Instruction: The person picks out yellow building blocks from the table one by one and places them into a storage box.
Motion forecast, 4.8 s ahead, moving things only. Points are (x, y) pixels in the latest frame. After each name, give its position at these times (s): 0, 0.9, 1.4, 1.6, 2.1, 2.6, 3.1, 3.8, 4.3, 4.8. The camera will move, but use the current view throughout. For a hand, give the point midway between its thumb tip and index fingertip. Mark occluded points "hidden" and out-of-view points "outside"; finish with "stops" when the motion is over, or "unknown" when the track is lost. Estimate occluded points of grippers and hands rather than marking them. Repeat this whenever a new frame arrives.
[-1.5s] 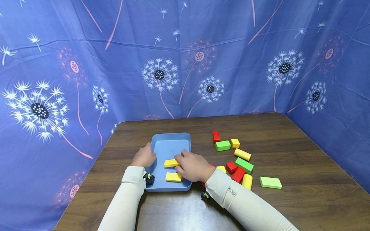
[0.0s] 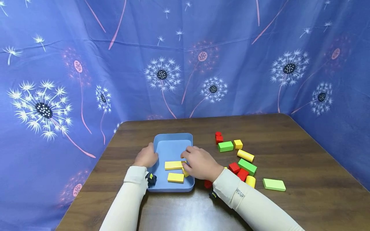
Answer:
right hand: (185, 163) (196, 157) (208, 153) (214, 150) (222, 148) (232, 145) (237, 146) (238, 147) (240, 148) (240, 149)

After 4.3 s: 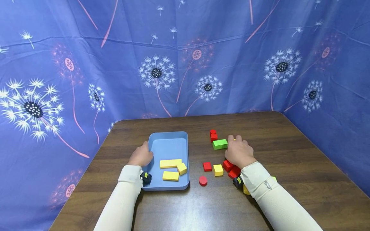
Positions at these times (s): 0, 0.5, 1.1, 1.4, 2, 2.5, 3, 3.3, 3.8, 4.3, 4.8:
small yellow cube: (235, 139) hidden hidden hidden (227, 143) (227, 144) (227, 145) (227, 145) (227, 139) (226, 139) (226, 143)
right hand: (235, 146) (235, 146) (233, 146) (232, 146) (231, 145) (231, 146) (231, 147) (231, 146) (231, 141) (229, 140) (227, 143)

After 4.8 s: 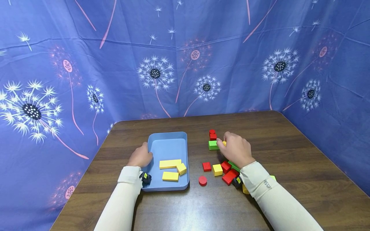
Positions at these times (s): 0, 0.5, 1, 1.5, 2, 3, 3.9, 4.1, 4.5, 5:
small yellow cube: (224, 143) (225, 141) (223, 139) (221, 140) (215, 141) (196, 144) (183, 145) (182, 146) (181, 151) (180, 154)
right hand: (226, 143) (225, 141) (227, 141) (225, 142) (221, 144) (201, 146) (186, 148) (185, 148) (183, 152) (182, 154)

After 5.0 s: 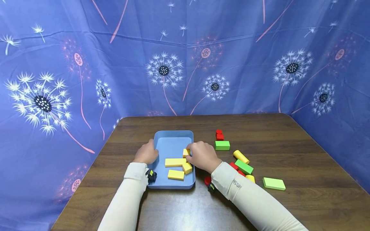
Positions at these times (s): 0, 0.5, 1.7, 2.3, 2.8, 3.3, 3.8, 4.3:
right hand: (189, 154) (190, 154) (204, 153) (220, 150) (227, 148) (234, 148) (236, 150) (237, 153)

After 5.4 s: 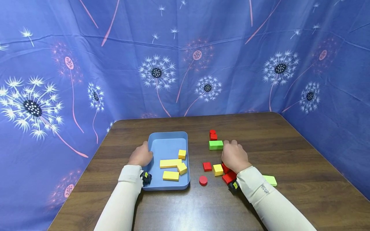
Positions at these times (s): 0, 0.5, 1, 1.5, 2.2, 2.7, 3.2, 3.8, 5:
slim yellow cylinder block: hidden (222, 148) (221, 150) (219, 149) (214, 151) (207, 151) (194, 149) (180, 160) (178, 157)
right hand: (229, 150) (226, 152) (224, 154) (222, 149) (217, 151) (209, 150) (195, 149) (185, 151) (178, 159)

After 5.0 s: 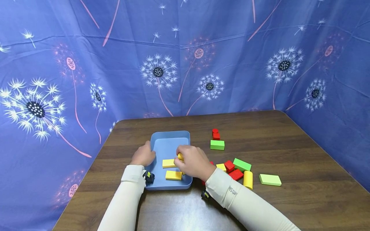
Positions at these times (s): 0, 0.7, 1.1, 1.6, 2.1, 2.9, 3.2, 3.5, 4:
slim yellow cylinder block: (180, 157) (175, 161) (175, 163) (176, 163) (181, 162) stops
right hand: (180, 158) (176, 160) (177, 164) (177, 165) (181, 161) (234, 171) (238, 175) (239, 176) (241, 170)

